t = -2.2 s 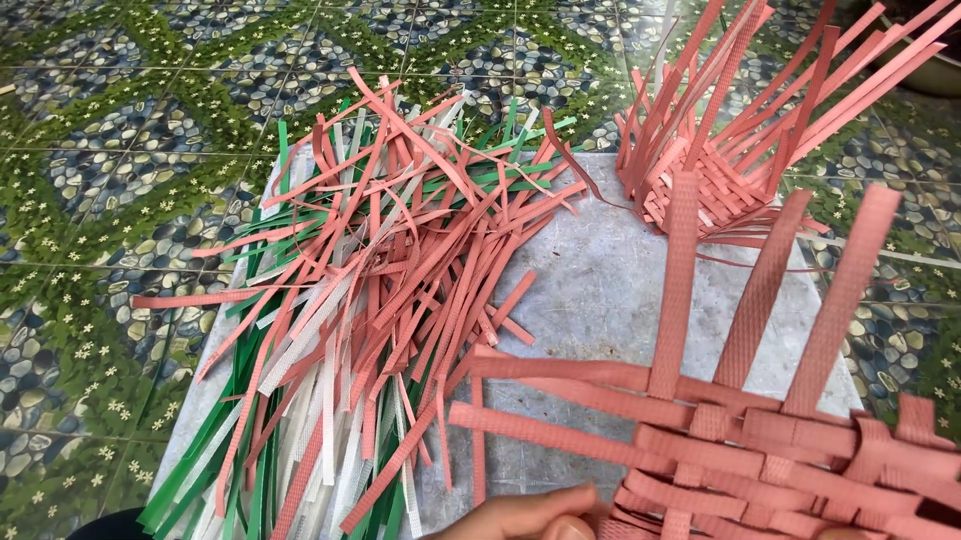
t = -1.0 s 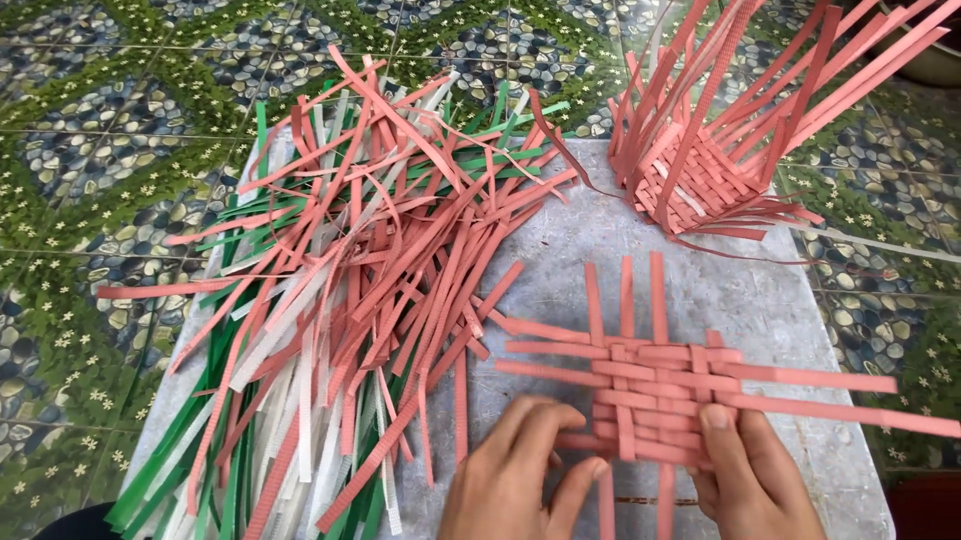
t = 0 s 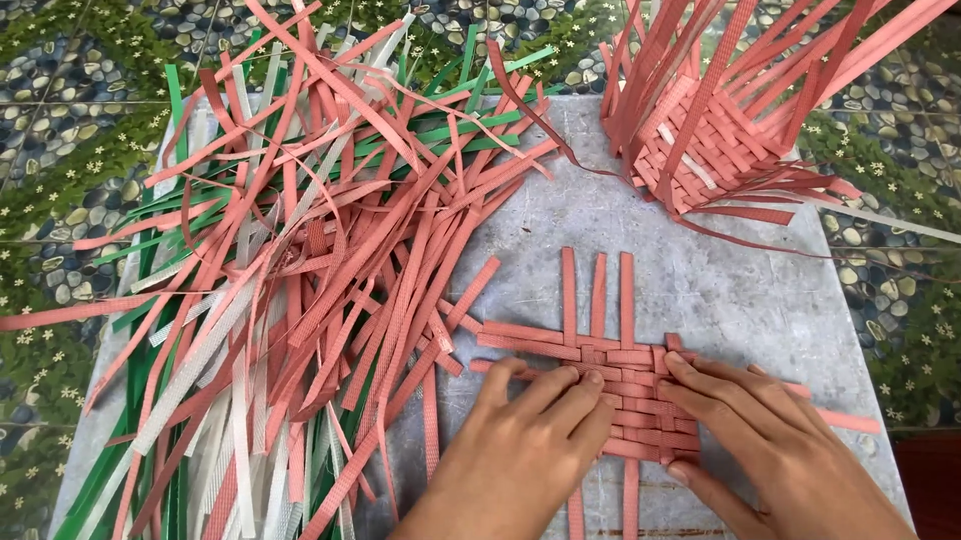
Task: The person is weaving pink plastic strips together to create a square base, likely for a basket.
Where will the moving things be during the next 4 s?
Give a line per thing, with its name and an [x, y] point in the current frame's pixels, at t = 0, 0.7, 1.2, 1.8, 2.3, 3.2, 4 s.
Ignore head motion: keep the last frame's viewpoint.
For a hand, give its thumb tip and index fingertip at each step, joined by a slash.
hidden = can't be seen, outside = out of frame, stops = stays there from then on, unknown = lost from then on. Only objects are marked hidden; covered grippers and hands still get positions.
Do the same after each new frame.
left hand: [572, 444]/[602, 412] [564, 446]/[590, 424] [565, 465]/[559, 438] [574, 450]/[569, 464] [583, 448]/[585, 456] [578, 456]/[591, 441] [569, 442]/[586, 435]
right hand: [671, 470]/[658, 391] [700, 466]/[618, 441] [736, 487]/[633, 438] [730, 489]/[639, 439] [726, 476]/[642, 440] [697, 471]/[663, 453] [695, 468]/[663, 449]

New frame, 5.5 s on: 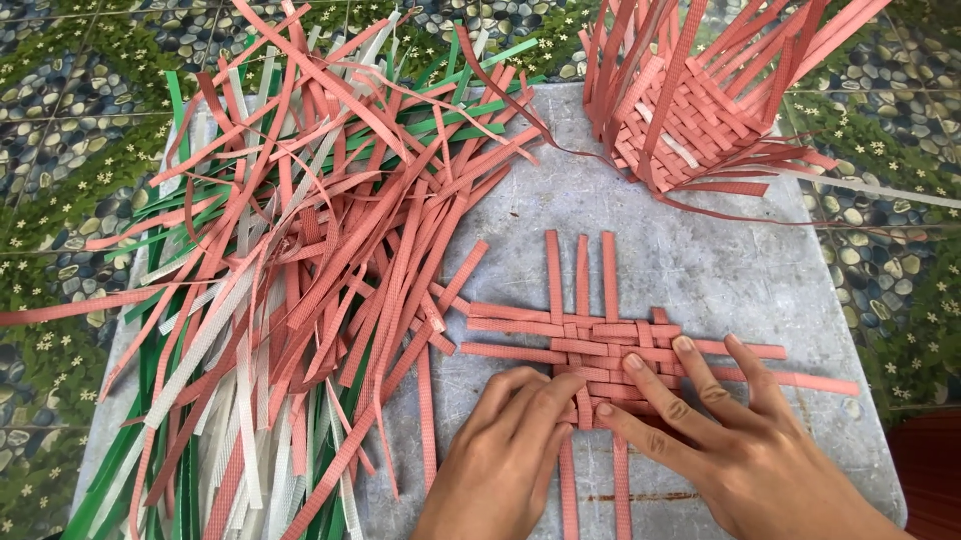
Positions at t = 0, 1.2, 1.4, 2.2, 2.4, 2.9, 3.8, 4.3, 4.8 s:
flat pink woven square base: [616, 375] [615, 373] [620, 375] [605, 366] [598, 365] [602, 366] [604, 356] [599, 359] [617, 360]
left hand: [569, 425]/[580, 370] [558, 425]/[574, 369] [559, 425]/[554, 386] [549, 425]/[527, 422] [561, 424]/[536, 417] [552, 430]/[514, 407] unknown
right hand: [712, 434]/[613, 411] [693, 440]/[604, 417] [699, 438]/[607, 413] [628, 472]/[625, 414] [660, 460]/[632, 415] [659, 446]/[630, 417] [602, 391]/[618, 352] [611, 382]/[618, 359] [649, 400]/[630, 393]

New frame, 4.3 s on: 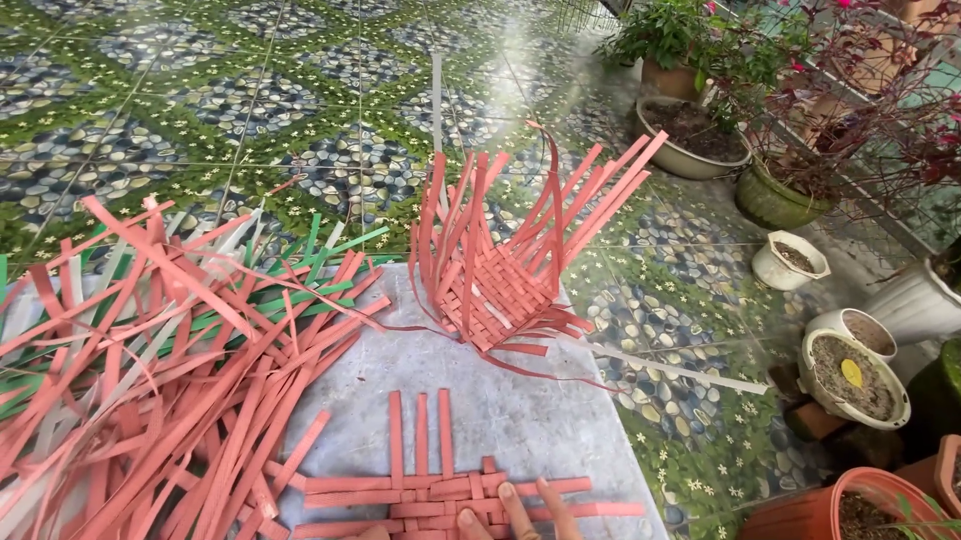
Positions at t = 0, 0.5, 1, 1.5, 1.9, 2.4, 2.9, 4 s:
flat pink woven square base: [451, 515] [456, 516] [459, 524] [462, 526] [462, 530] [464, 527] [466, 526] [456, 526]
right hand: [464, 537]/[467, 511] outside outside outside outside outside outside outside

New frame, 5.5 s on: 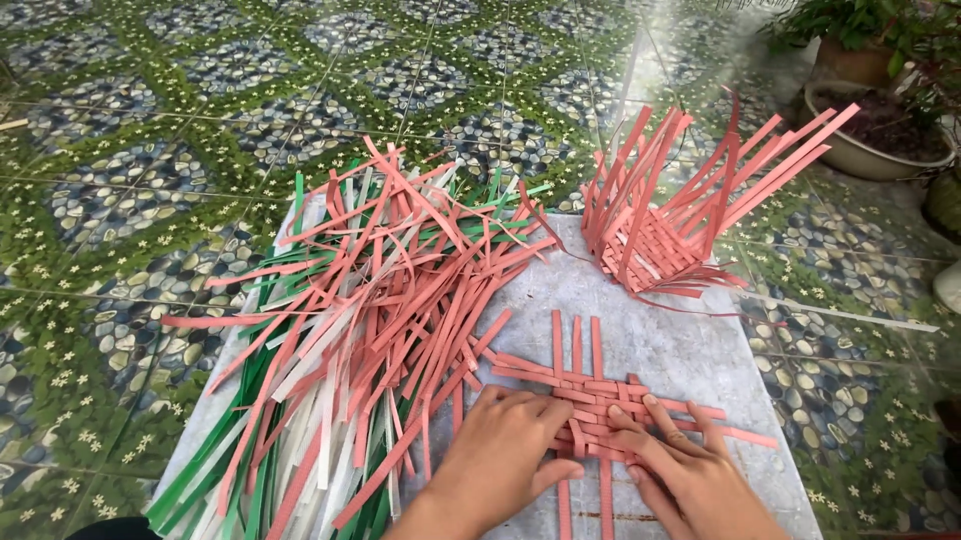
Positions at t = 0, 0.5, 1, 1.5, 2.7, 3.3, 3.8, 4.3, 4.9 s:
flat pink woven square base: [601, 418] [604, 419] [605, 423] [605, 420] [596, 397] [633, 415] [713, 374] [637, 458] [631, 425]
left hand: [580, 474]/[562, 428] [570, 441]/[557, 404] [566, 415]/[568, 402] [583, 458]/[558, 382] [545, 392]/[542, 390] [608, 430]/[610, 435] [646, 319]/[616, 315] [554, 457]/[529, 439] [539, 452]/[546, 447]
right hand: [639, 467]/[612, 441] [621, 464]/[611, 418] [621, 469]/[609, 418] [596, 465]/[613, 380] unknown

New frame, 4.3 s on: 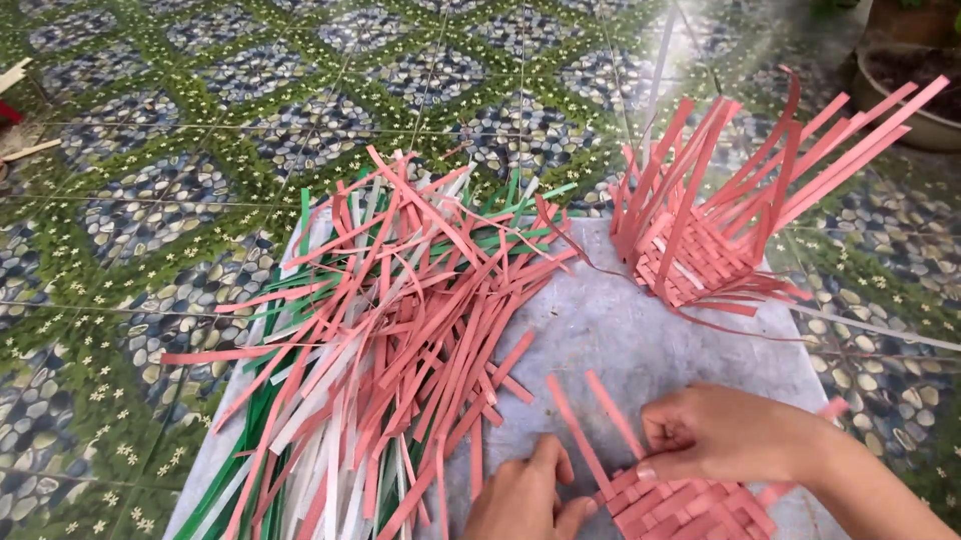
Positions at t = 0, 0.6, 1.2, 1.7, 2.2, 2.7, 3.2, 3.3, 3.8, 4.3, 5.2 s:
flat pink woven square base: [686, 507] [678, 465] [688, 474] [687, 484] [677, 477] stops
left hand: [588, 504]/[558, 482] [570, 496]/[578, 488] [618, 530]/[607, 517] [617, 510]/[603, 514] [620, 460]/[616, 445] [633, 455]/[630, 443] [621, 480]/[642, 444] [627, 476]/[631, 453] [614, 474]/[615, 455] [617, 489]/[633, 446] [622, 485]/[638, 445]
right hand: [640, 475]/[682, 458] [640, 517]/[612, 479] [670, 520]/[612, 480] [676, 523]/[668, 437] [654, 531]/[652, 447] stops

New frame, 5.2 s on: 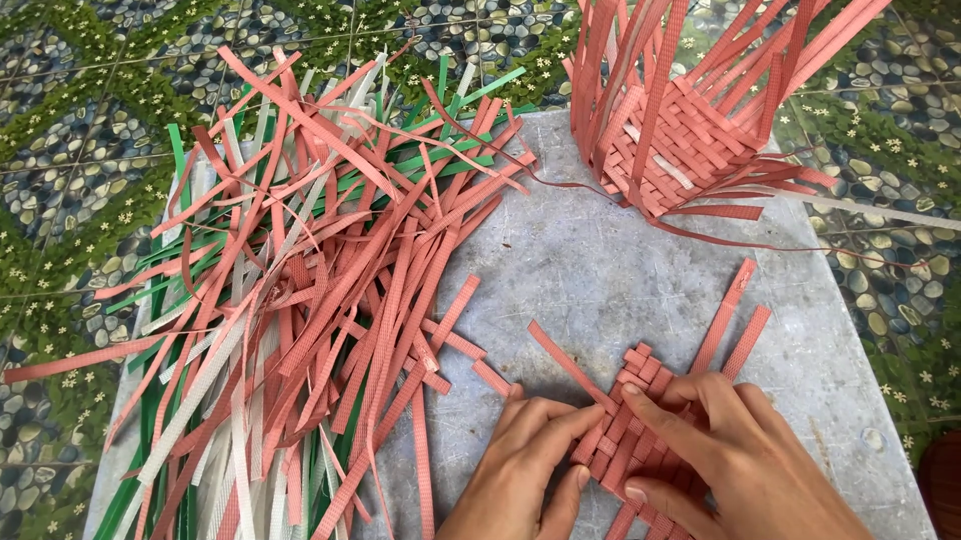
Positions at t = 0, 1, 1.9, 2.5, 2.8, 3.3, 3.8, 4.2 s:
left hand: [584, 461]/[603, 406] [583, 476]/[594, 449] [579, 463]/[592, 460] [586, 464]/[559, 483] [564, 472]/[582, 459] [607, 398]/[608, 412] [627, 411]/[617, 409] [572, 487]/[554, 453]
right hand: [632, 490]/[625, 392] [627, 475]/[646, 357] [636, 482]/[636, 371] [631, 492]/[630, 381] [627, 487]/[627, 374] [630, 489]/[628, 421] [636, 489]/[636, 418] [632, 501]/[665, 350]

